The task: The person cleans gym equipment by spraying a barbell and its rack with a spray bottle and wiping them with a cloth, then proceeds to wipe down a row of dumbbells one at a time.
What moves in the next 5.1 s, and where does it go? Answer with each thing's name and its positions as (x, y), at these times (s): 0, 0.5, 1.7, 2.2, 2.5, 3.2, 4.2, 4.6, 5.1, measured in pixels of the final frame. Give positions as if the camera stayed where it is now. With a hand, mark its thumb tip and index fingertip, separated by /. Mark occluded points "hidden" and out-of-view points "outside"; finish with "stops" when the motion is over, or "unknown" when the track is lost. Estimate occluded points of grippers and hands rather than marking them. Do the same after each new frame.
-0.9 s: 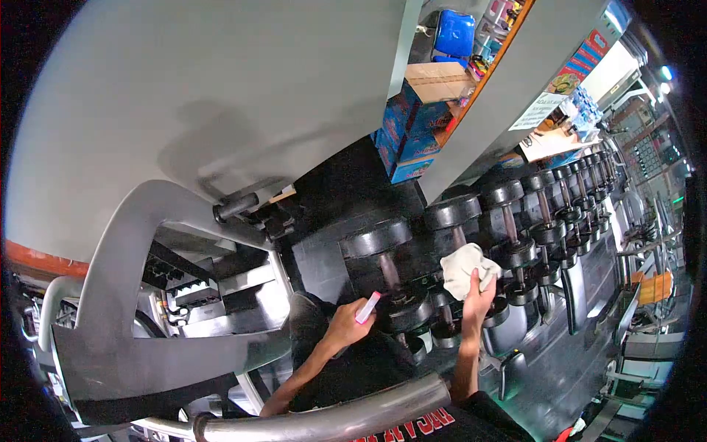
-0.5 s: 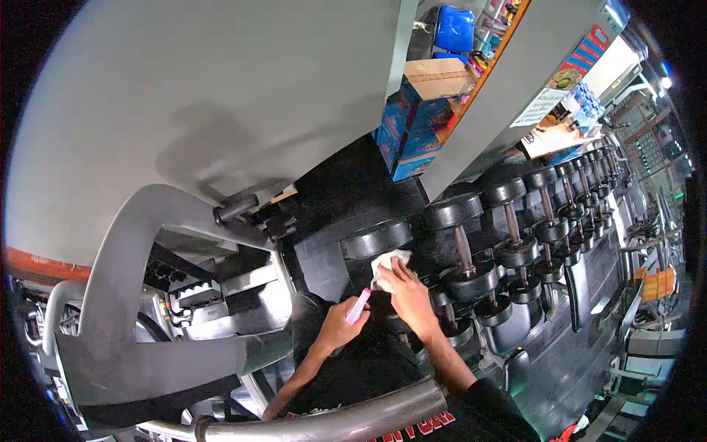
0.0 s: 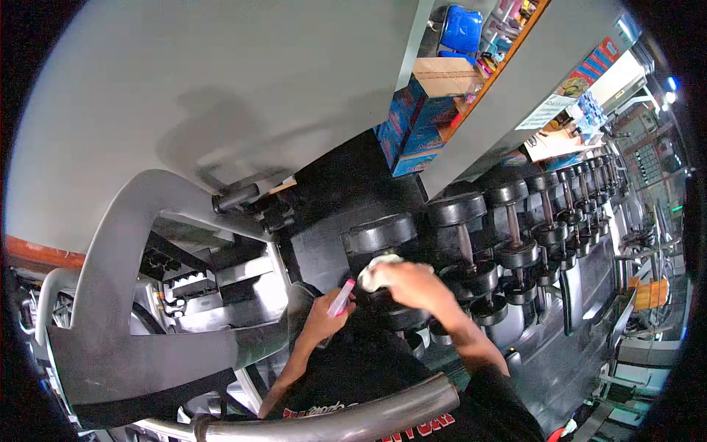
small spray bottle with pink cap: (341, 298) (330, 301) (331, 300) (322, 304) (328, 306) (346, 327) (364, 410) (381, 396) (391, 390)
white cleaning cloth: (379, 272) (391, 284) (383, 290) (427, 278) (418, 278) (429, 307) (448, 391) (475, 381) (450, 343)
left hand: (354, 305)/(350, 296) (344, 306)/(341, 298) (344, 306)/(341, 298) (336, 310)/(333, 301) (341, 312)/(338, 303) (359, 336)/(357, 325) (377, 412)/(373, 405) (394, 397)/(389, 395) (405, 390)/(399, 387)
right hand: (392, 283)/(382, 269) (392, 302)/(378, 301) (359, 305)/(362, 300) (439, 285)/(427, 271) (421, 292)/(414, 275) (442, 309)/(445, 296) (467, 397)/(469, 378) (494, 387)/(493, 369) (458, 344)/(461, 326)

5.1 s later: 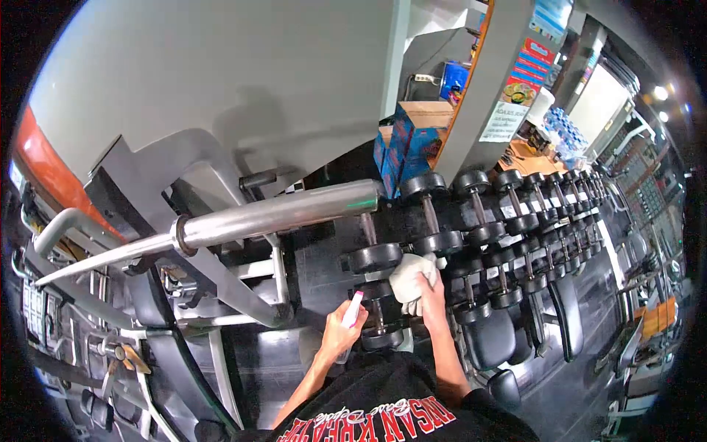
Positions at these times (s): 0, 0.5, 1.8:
small spray bottle with pink cap: (351, 312) (335, 317) (338, 314)
white cleaning cloth: (412, 278) (367, 259) (400, 260)
left hand: (365, 313)/(360, 312) (349, 317)/(345, 315) (353, 315)/(349, 313)
right hand: (418, 275)/(422, 264) (372, 249)/(374, 234) (408, 254)/(413, 253)

